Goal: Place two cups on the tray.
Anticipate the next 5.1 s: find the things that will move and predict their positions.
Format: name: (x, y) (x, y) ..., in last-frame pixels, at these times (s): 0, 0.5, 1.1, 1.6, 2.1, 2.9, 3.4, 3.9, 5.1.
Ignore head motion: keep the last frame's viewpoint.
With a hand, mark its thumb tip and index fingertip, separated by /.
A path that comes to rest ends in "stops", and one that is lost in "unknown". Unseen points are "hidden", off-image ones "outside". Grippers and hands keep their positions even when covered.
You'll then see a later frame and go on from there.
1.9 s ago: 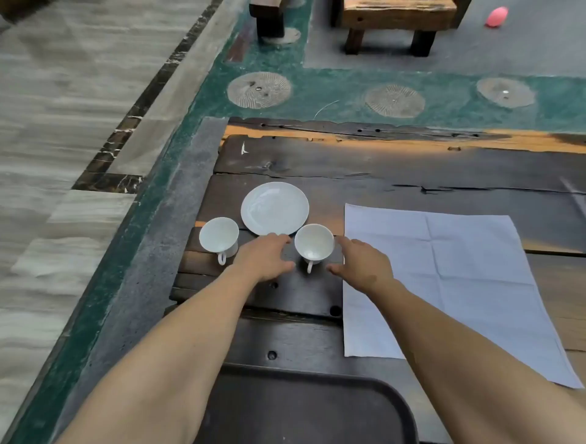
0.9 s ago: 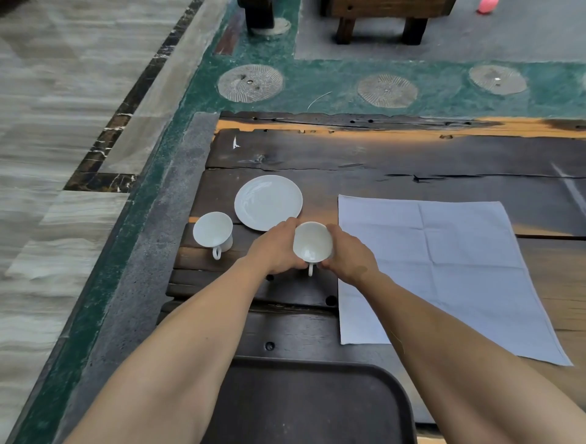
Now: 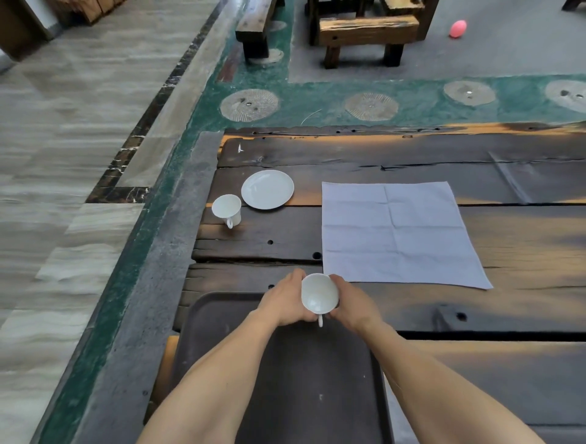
white cup with handle: (320, 294) (326, 321) stops
left hand: (318, 321)/(306, 288) (323, 347)/(312, 310) (322, 350)/(311, 314) (316, 345)/(303, 316) (286, 365)/(276, 345) (199, 329)/(201, 316) (194, 289)/(196, 281) (208, 234)/(205, 221) (222, 229)/(218, 208)
right hand: (327, 312)/(328, 292) (332, 341)/(334, 311) (333, 343)/(335, 310) (338, 346)/(340, 317) (326, 356)/(328, 342) (244, 325)/(250, 313) (231, 273)/(239, 263) (242, 224)/(248, 208) (226, 229)/(237, 206)

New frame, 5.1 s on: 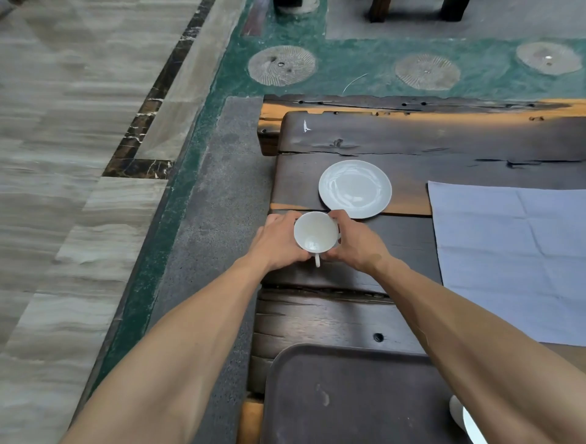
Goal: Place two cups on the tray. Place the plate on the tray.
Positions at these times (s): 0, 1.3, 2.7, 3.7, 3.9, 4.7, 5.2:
white cup with handle: (316, 233) (330, 407) (331, 410) (331, 402) stops
left hand: (313, 253)/(302, 219) outside/(315, 374) outside/(316, 382) (328, 443)/(322, 425) (337, 416)/(331, 399) (326, 261)/(321, 255) (322, 217)/(311, 187)
right hand: (318, 253)/(328, 218) outside/(350, 394) outside/(351, 398) outside/(403, 424) (419, 420)/(418, 402) (402, 261)/(402, 253) (384, 217)/(393, 187)

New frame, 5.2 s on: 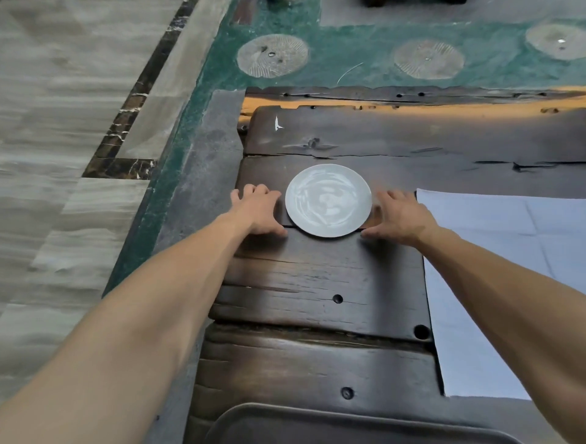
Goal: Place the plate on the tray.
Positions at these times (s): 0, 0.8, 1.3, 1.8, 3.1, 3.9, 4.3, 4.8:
small white plate: (329, 200) (330, 206) (342, 227) (341, 412) outside outside outside outside
left hand: (287, 235)/(277, 196) (306, 242)/(303, 178) (305, 281)/(308, 190) outside/(263, 302) outside outside outside outside
right hand: (361, 234)/(374, 196) (350, 249)/(365, 181) (371, 290)/(385, 192) outside/(426, 324) outside outside outside outside

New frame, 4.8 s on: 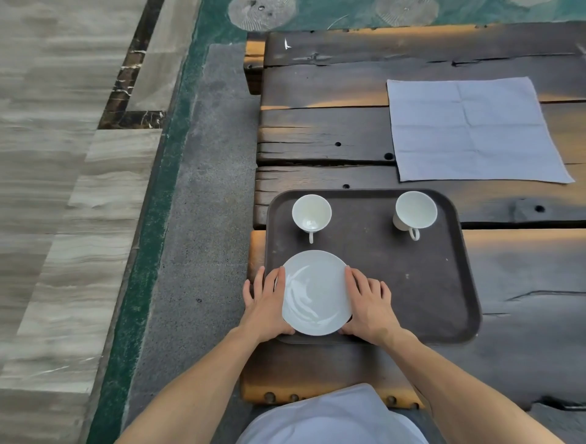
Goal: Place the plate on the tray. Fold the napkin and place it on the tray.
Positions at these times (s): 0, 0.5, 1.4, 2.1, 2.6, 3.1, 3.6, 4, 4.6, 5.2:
white cloth napkin: (471, 128) (471, 128) (471, 128) (471, 128) (471, 128) (471, 128) (471, 128) (471, 128) (469, 129) (495, 130)
left hand: (296, 328)/(282, 267) (294, 317)/(284, 267) (477, 328)/(458, 308) (541, 332)/(522, 318) (514, 277)/(500, 271) (503, 235)/(492, 231) (493, 198)/(481, 194) (443, 173)/(435, 169) (406, 172)/(408, 170) (425, 165)/(430, 161)
right hand: (331, 323)/(348, 268) (347, 314)/(354, 275) (555, 338)/(541, 318) outside (577, 283)/(562, 273) (560, 229)/(549, 227) (574, 190)/(562, 184) (571, 179)/(554, 171) (572, 180)/(561, 178) outside

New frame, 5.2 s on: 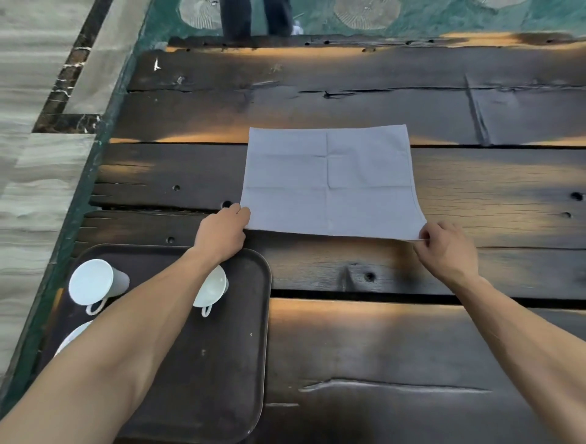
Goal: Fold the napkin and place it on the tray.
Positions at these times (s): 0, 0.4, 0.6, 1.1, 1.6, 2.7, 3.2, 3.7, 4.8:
white cloth napkin: (329, 185) (340, 217) (344, 233) (346, 218) (341, 217) (340, 215) (341, 216) (344, 216) (389, 216)
left hand: (232, 228)/(240, 224) (234, 254)/(240, 256) (228, 261)/(235, 263) (237, 190)/(243, 190) (254, 174)/(257, 179) (260, 203)/(244, 201) (265, 211)/(257, 214) (275, 195)/(273, 199) (431, 212)/(423, 221)
right hand: (423, 240)/(424, 241) (467, 273)/(461, 268) (480, 274)/(480, 275) (464, 199)/(459, 204) (425, 179)/(425, 186) (373, 221)/(382, 203) (363, 233)/(377, 209) (406, 242)/(419, 221) (432, 250)/(442, 229)

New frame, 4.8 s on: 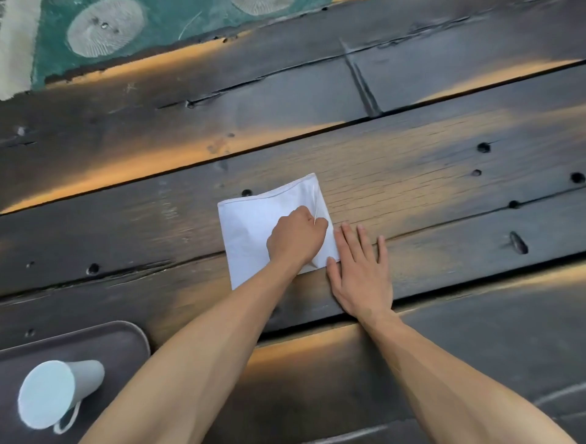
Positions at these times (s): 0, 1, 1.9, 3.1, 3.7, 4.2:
left hand: (317, 217)/(311, 229) (293, 225)/(295, 231) (257, 238)/(234, 211) (250, 242)/(229, 213) (235, 209)/(229, 192) (229, 204)/(224, 198)
right hand: (334, 259)/(343, 229) (344, 259)/(348, 227) (288, 225)/(299, 195) (292, 232)/(305, 198) (300, 190)/(296, 171) (308, 185)/(303, 179)

